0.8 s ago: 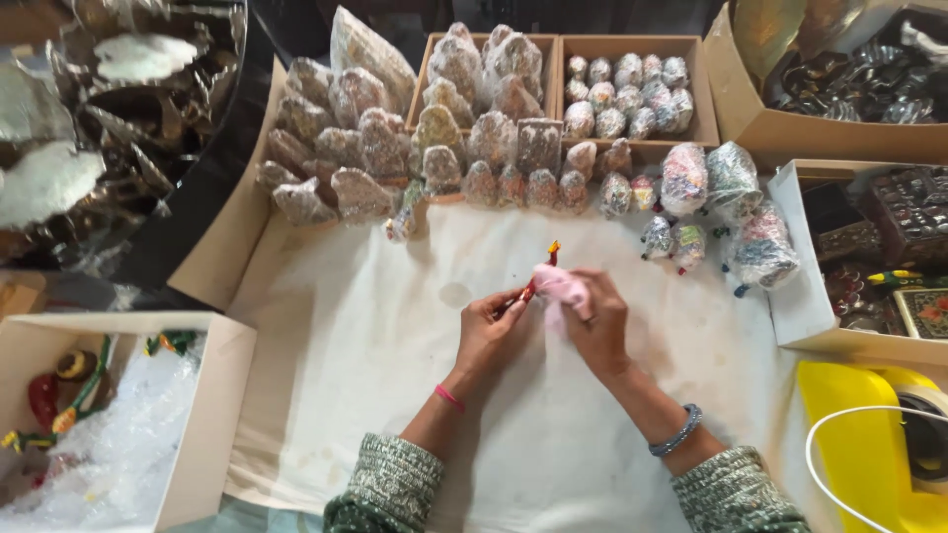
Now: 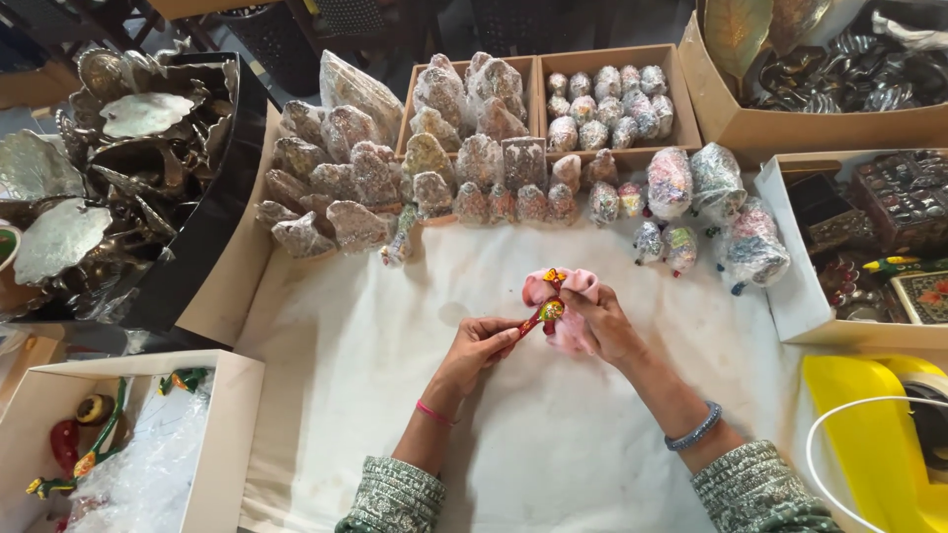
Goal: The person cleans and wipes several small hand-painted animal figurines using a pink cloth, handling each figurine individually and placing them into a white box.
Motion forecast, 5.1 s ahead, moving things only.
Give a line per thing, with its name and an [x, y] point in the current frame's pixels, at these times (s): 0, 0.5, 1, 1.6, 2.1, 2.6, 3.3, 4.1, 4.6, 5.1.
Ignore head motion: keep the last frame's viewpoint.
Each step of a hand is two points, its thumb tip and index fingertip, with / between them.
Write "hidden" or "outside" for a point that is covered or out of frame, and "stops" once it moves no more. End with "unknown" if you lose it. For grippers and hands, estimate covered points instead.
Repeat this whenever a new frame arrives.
red painted peacock figurine: [550, 311] [549, 314] [551, 308] [552, 309] [546, 298] [538, 285] [531, 289] [544, 306] [535, 288] [521, 292]
pink cloth: [569, 305] [566, 307] [581, 286] [573, 294] [585, 283] [538, 300] [509, 328] [565, 296] [554, 295] [543, 298]
left hand: [517, 332]/[527, 328] [521, 338]/[528, 330] [524, 331]/[531, 323] [529, 332]/[532, 322] [527, 323]/[527, 312] [519, 320]/[520, 312] [475, 303]/[490, 293] [501, 308]/[519, 321] [520, 326]/[524, 310] [515, 320]/[520, 317]
right hand: [567, 293]/[553, 290] [562, 296]/[551, 293] [581, 281]/[581, 273] [573, 275]/[565, 289] [576, 277]/[585, 266] [546, 325]/[542, 294] [525, 363]/[498, 336] [561, 293]/[558, 283] [541, 298]/[559, 274] [525, 316]/[525, 304]

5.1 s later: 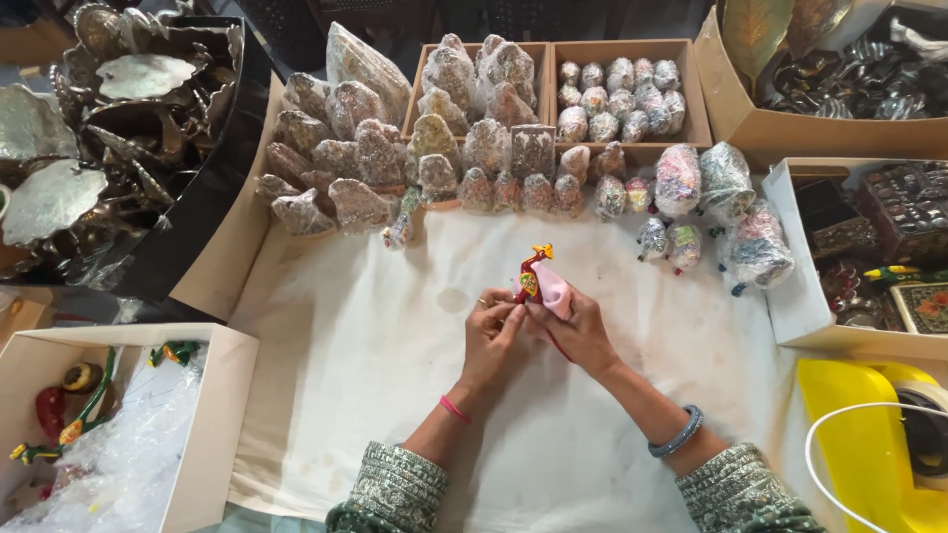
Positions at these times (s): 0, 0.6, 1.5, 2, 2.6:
red painted peacock figurine: [529, 283] [512, 296] [501, 299] [503, 295] [510, 300]
pink cloth: [551, 290] [556, 281] [528, 282] [590, 260] [534, 283]
left hand: [522, 311]/[527, 308] [518, 309]/[511, 281] [497, 298]/[502, 288] [488, 289]/[501, 289] [503, 298]/[514, 289]
right hand: [532, 308]/[532, 296] [540, 300]/[553, 272] [530, 309]/[528, 281] [589, 275]/[591, 251] [541, 306]/[531, 279]

